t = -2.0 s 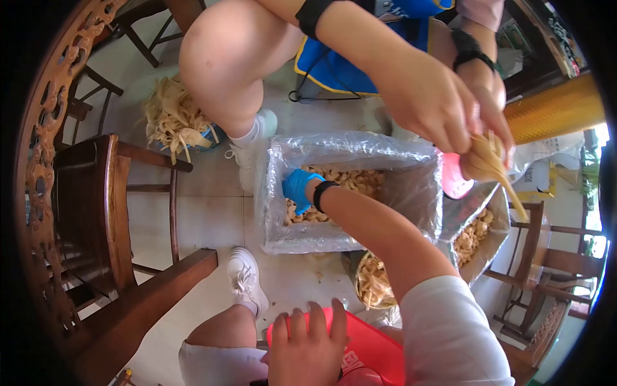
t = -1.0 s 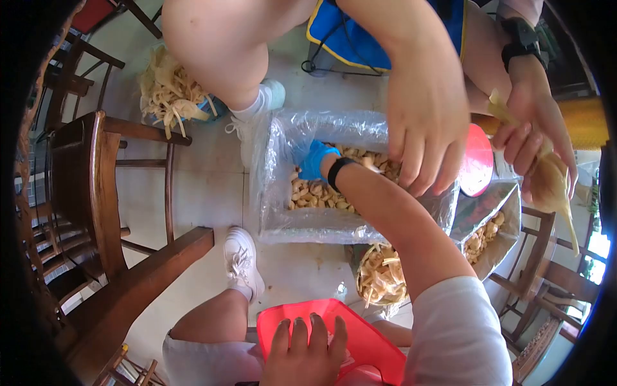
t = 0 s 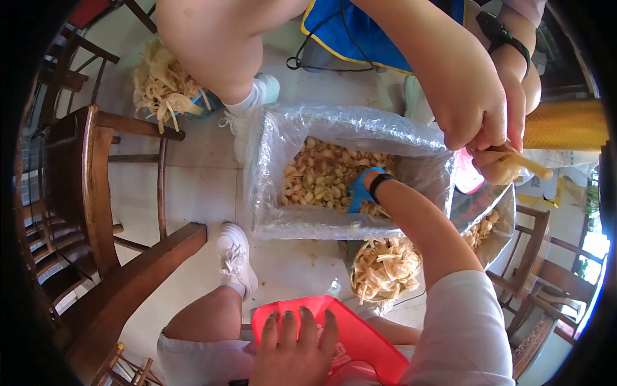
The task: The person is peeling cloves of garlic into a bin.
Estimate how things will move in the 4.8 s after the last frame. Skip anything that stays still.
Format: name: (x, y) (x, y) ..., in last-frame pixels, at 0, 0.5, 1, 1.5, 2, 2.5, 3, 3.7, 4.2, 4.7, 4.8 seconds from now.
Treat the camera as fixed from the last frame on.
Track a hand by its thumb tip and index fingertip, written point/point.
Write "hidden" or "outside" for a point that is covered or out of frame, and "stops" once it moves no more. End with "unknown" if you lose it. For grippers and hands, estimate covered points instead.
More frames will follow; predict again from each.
whole garlic bulb: hidden hidden hidden hidden hidden hidden hidden (378, 170) (407, 174) (419, 191) (416, 191)
left hand: (331, 343)/(324, 315) (344, 358)/(332, 316) (328, 339)/(324, 313) (327, 342)/(328, 320) (327, 347)/(332, 317) (327, 353)/(332, 320) (338, 355)/(326, 317) (345, 350)/(342, 333) (341, 344)/(336, 331) (374, 350)/(372, 340) (372, 350)/(372, 338)
right hand: (353, 215)/(353, 190) (311, 211)/(290, 204) (332, 189)/(326, 168) (371, 180)/(378, 176) (370, 176)/(371, 153) (370, 189)/(359, 178) (329, 201)/(327, 198) (390, 140)/(377, 147) (422, 149)/(403, 149) (416, 167)/(406, 171) (413, 166)/(404, 170)

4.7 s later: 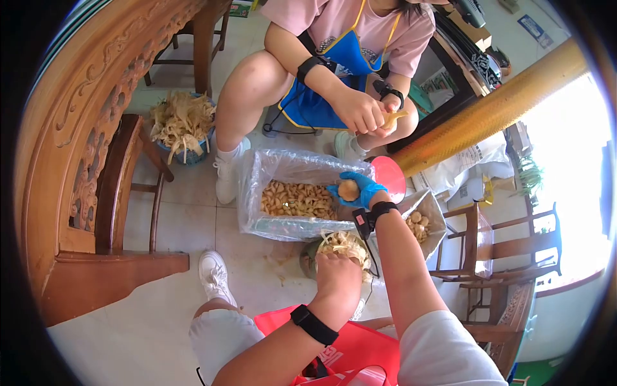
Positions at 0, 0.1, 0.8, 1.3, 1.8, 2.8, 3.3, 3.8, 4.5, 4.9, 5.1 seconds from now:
whole garlic bulb: (348, 190) (346, 190) (337, 184) (331, 182) (327, 180) (331, 191) (332, 193) (393, 196) (401, 283) (380, 257) (387, 247)
left hand: (348, 276)/(344, 269) (347, 274)/(343, 267) (342, 275)/(339, 265) (343, 277)/(340, 263) (343, 275)/(339, 265) (343, 276)/(338, 264) (341, 276)/(337, 263) (334, 271)/(330, 264) (319, 268)/(313, 250) (377, 269)/(370, 240) (381, 256)/(378, 234)
right hand: (343, 175)/(338, 181) (341, 174)/(337, 180) (328, 170)/(326, 175) (333, 166)/(324, 172) (331, 163)/(319, 168) (328, 187)/(327, 185) (326, 188)/(325, 184) (402, 174)/(393, 182) (423, 260)/(408, 263) (402, 242)/(386, 239) (406, 237)/(393, 235)

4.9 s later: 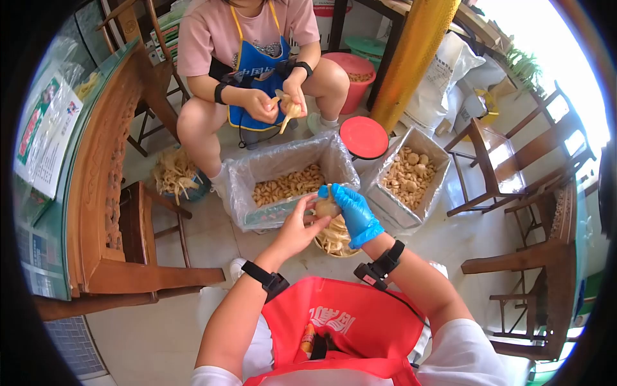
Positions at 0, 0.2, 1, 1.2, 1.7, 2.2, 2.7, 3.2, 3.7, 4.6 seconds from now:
whole garlic bulb: (326, 207) (330, 197) (331, 199) (335, 200) (336, 184) (334, 184) (328, 185) (332, 183) (317, 173) (333, 185)
left hand: (327, 220)/(315, 196) (332, 207)/(322, 188) (329, 193)/(328, 185) (332, 189)/(330, 186) (318, 174)/(318, 173) (327, 176)/(330, 178) (333, 181)/(328, 175) (320, 172)/(333, 175) (305, 166)/(322, 169) (340, 185)/(332, 179)
right hand: (337, 187)/(325, 190) (335, 180)/(328, 184) (335, 185)/(330, 191) (339, 182)/(333, 185) (359, 167)/(348, 166) (350, 167)/(347, 172) (335, 178)/(331, 199) (349, 167)/(337, 177) (359, 168)/(357, 179) (355, 178)/(355, 166)

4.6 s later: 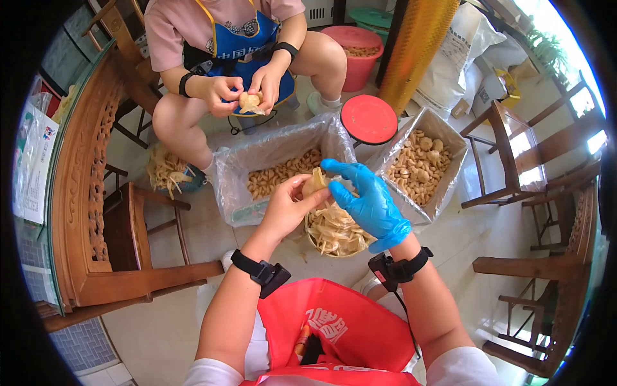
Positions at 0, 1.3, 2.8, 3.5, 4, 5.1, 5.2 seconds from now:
whole garlic bulb: (316, 188) (327, 196) (317, 199) (301, 192) (310, 201) (274, 214) (276, 210)
left hand: (324, 189)/(317, 180) (337, 215)/(335, 184) (325, 211)/(317, 181) (320, 205)/(306, 180) (322, 217)/(309, 185) (285, 222)/(267, 199) (290, 217)/(269, 195)
right hand: (342, 182)/(344, 165) (353, 173)/(336, 173) (322, 181)/(327, 197) (322, 185)/(322, 174) (313, 202)/(313, 198) (325, 237)/(328, 206) (322, 237)/(327, 205)

